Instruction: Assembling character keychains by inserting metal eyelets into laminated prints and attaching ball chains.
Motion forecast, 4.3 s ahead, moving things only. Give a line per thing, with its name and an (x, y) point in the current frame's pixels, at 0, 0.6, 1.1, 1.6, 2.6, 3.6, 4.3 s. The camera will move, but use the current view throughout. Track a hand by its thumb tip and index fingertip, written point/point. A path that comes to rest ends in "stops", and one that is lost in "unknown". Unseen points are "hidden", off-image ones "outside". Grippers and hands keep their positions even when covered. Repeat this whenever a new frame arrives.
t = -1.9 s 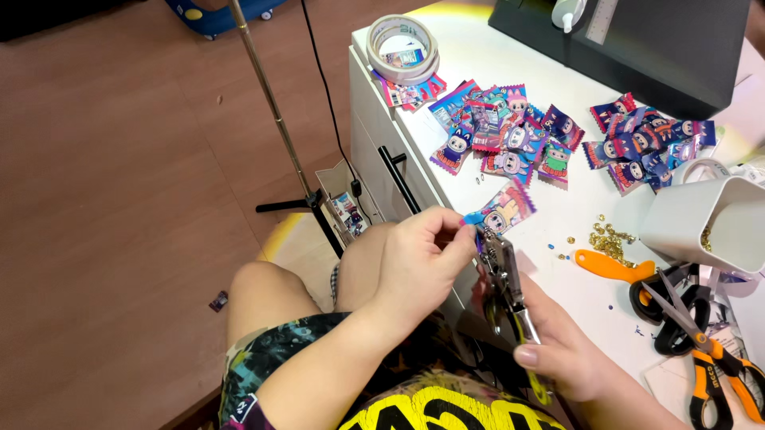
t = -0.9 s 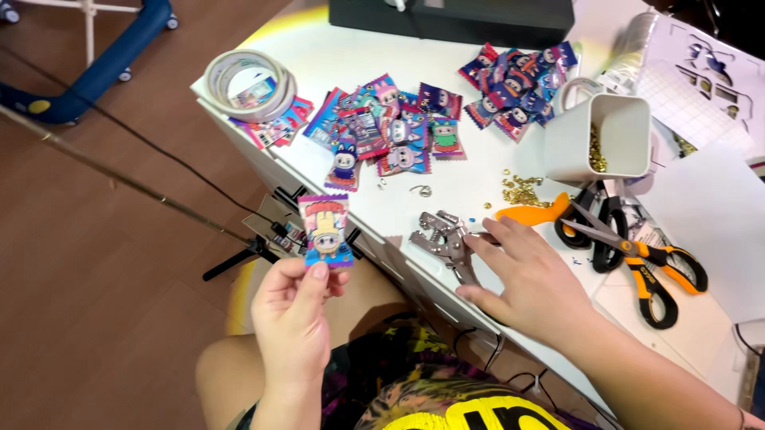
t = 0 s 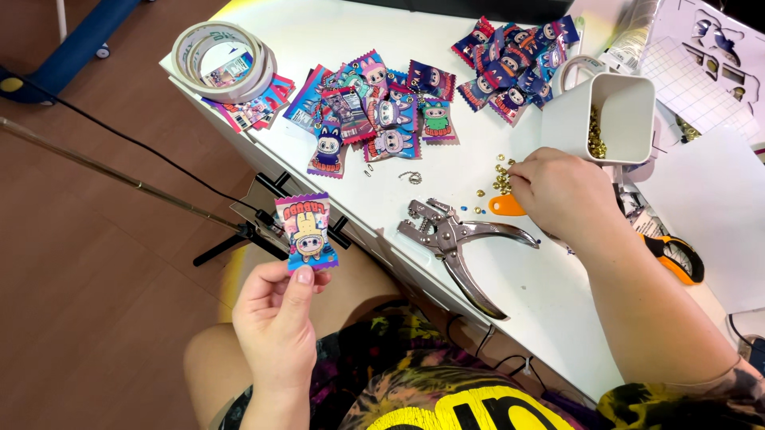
laminated yellow bunny character print: (307, 232) (339, 231) (438, 218) (411, 215) (406, 215) stops
white square eyelet container: (601, 121) (601, 121) (601, 121) (601, 121) (601, 121) (601, 121) (597, 101)
small gold eyelet: hidden (512, 195) (506, 235) hidden hidden hidden hidden
left hand: (305, 273)/(302, 270) (336, 274)/(329, 271) (422, 259)/(418, 259) (402, 254)/(400, 253) (399, 250)/(396, 251) (395, 252)/(392, 252) (395, 255)/(393, 254)
right hand: (519, 174)/(515, 183) (516, 198)/(514, 191) (513, 241)/(509, 226) (537, 177)/(523, 179) (544, 181)/(531, 174) (572, 190)/(568, 184) (556, 166)/(539, 147)

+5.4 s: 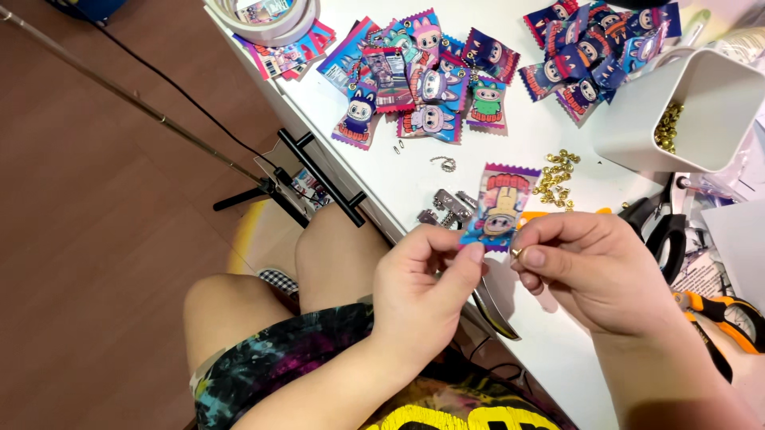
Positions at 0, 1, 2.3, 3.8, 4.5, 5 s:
laminated yellow bunny character print: (502, 207) (425, 201) (384, 210) (379, 217) stops
black-handled scissors: (661, 227) (661, 227) (661, 227) (661, 227) (634, 251) (641, 257)
left hand: (478, 251)/(471, 253) (410, 246)/(408, 246) (374, 253)/(372, 254) (367, 263)/(366, 261) stops
right hand: (524, 258)/(519, 252) (731, 133)/(719, 117) (626, 186)/(618, 166) (661, 227)/(645, 228) (657, 229)/(627, 211) (694, 229)/(659, 220)

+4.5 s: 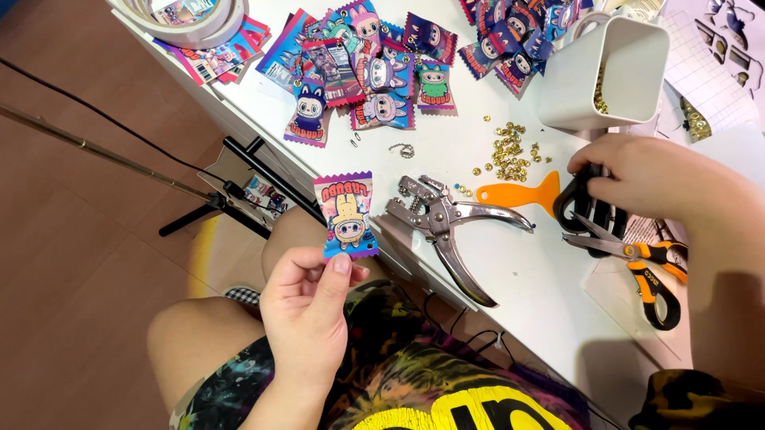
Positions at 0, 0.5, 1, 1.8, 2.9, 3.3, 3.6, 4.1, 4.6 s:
laminated yellow bunny character print: (347, 215) (345, 217) (351, 216) (407, 180) (454, 187) (447, 194) (419, 211) (408, 240) (328, 228)
small gold eyelet: hidden hidden hidden (435, 208) hidden hidden hidden (438, 229) hidden
left hand: (344, 262)/(342, 260) (342, 264)/(341, 261) (347, 264)/(345, 262) (403, 225)/(395, 229) (435, 241)/(436, 227) (433, 234)/(435, 233) (424, 234)/(407, 208) (426, 261)/(407, 233) (314, 243)/(339, 195)
right hand: (600, 184)/(572, 172) (630, 179)/(600, 176) (581, 172)/(580, 180) (444, 216)/(446, 206) (453, 212)/(454, 188) (436, 214)/(440, 192) (419, 229)/(417, 208) (446, 222)/(451, 227) (443, 267)/(475, 196)

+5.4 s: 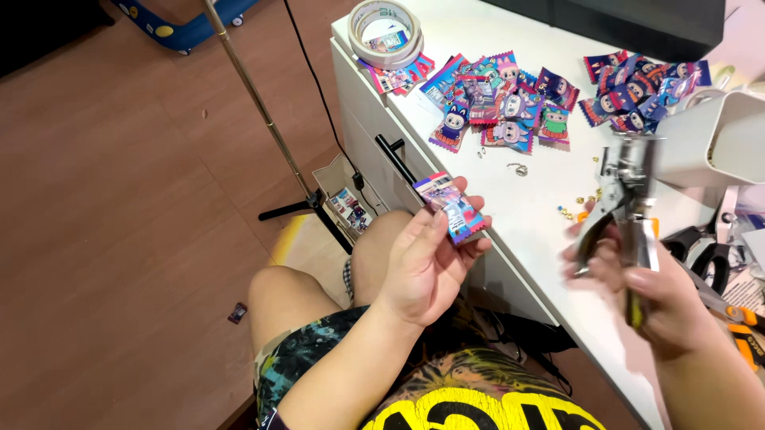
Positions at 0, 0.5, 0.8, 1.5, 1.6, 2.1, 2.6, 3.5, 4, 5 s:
laminated yellow bunny character print: (449, 207) (441, 202) (459, 206) (474, 213) (475, 214) (480, 220) (479, 217) (484, 218) (480, 219) (509, 186)
silver eyelet punch pliers: (626, 215) (515, 288) (519, 286) (525, 288) (526, 289) (528, 299) (526, 295) (529, 293) (527, 295) (525, 268)
left hand: (443, 216)/(461, 184) (444, 211)/(448, 181) (464, 215)/(463, 184) (481, 228)/(478, 190) (483, 229)/(481, 192) (483, 240)/(494, 213) (481, 237)/(486, 195) (495, 231)/(483, 202) (490, 234)/(486, 201) (561, 306)/(531, 225)
right hand: (625, 279)/(585, 225) (574, 339)/(473, 291) (583, 336)/(481, 296) (589, 331)/(482, 300) (590, 331)/(486, 305) (596, 342)/(486, 308) (597, 338)/(485, 305) (603, 331)/(489, 307) (602, 335)/(486, 307) (545, 324)/(513, 264)

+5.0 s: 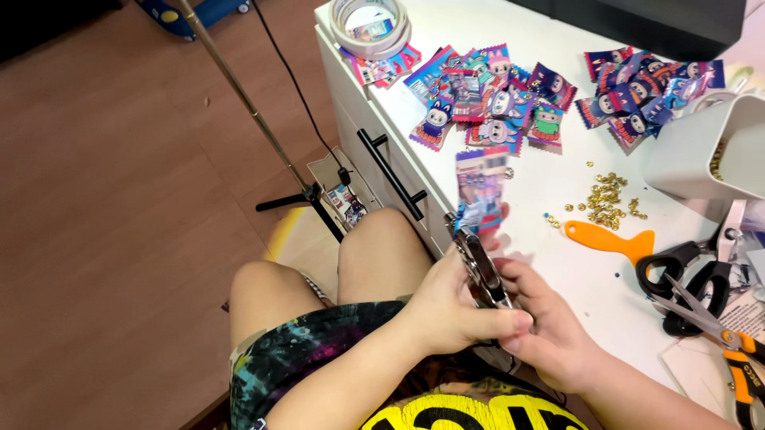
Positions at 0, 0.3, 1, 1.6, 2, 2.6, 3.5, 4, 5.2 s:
laminated yellow bunny character print: (480, 189) (517, 205) (516, 203) (570, 237) (553, 220) (552, 237) (479, 181) (408, 180) (376, 204)
silver eyelet punch pliers: (488, 277) (497, 273) (498, 274) (531, 296) (515, 286) (511, 257) (508, 277) (516, 254) (507, 232)
small gold eyelet: hidden hidden hidden hidden hidden hidden hidden (436, 210) (396, 183)
left hand: (522, 321)/(504, 231) (532, 318)/(506, 281) (545, 317)/(514, 302) (568, 337)/(554, 272) (558, 335)/(538, 271) (581, 255)/(570, 226) (483, 206)/(511, 171) (415, 203)/(429, 155) (376, 212)/(375, 184)
right hand: (506, 338)/(483, 271) (469, 317)/(453, 276) (472, 319)/(467, 290) (527, 333)/(494, 288) (502, 334)/(507, 322) (570, 247)/(574, 260) (572, 348)/(481, 260) (523, 323)/(536, 236) (514, 179)/(512, 171)

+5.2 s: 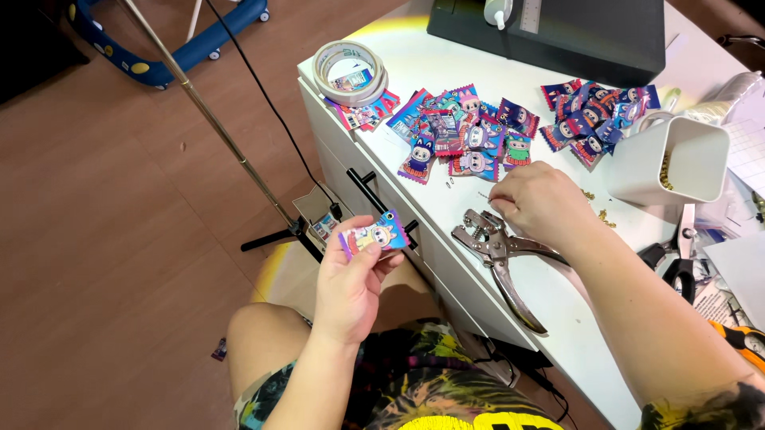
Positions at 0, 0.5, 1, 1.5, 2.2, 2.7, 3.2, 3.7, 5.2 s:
laminated yellow bunny character print: (373, 238) (402, 243) (472, 263) (488, 286) (487, 287) (487, 287) (475, 275) (445, 262) (441, 281)
short silver ball chain: (488, 196) (510, 193) (519, 231) (503, 252) (492, 257) (488, 256) (484, 261) (462, 261) (451, 257)
small gold eyelet: (390, 216) (397, 223) (457, 239) (478, 259) (475, 259) (474, 259) hidden hidden hidden
left hand: (374, 246)/(370, 219) (406, 250)/(388, 237) (474, 261)/(474, 240) (493, 279)/(500, 250) (491, 280)/(491, 246) (488, 280)/(490, 247) (461, 271)/(484, 250) (438, 265)/(428, 263) (443, 262)/(441, 254)
right hand: (495, 201)/(492, 193) (524, 184)/(519, 183) (541, 232)/(538, 229) (519, 248)/(518, 243) (515, 250)/(513, 246) (506, 252)/(507, 249) (496, 263)/(486, 258) (465, 267)/(460, 257) (454, 255)/(448, 260)

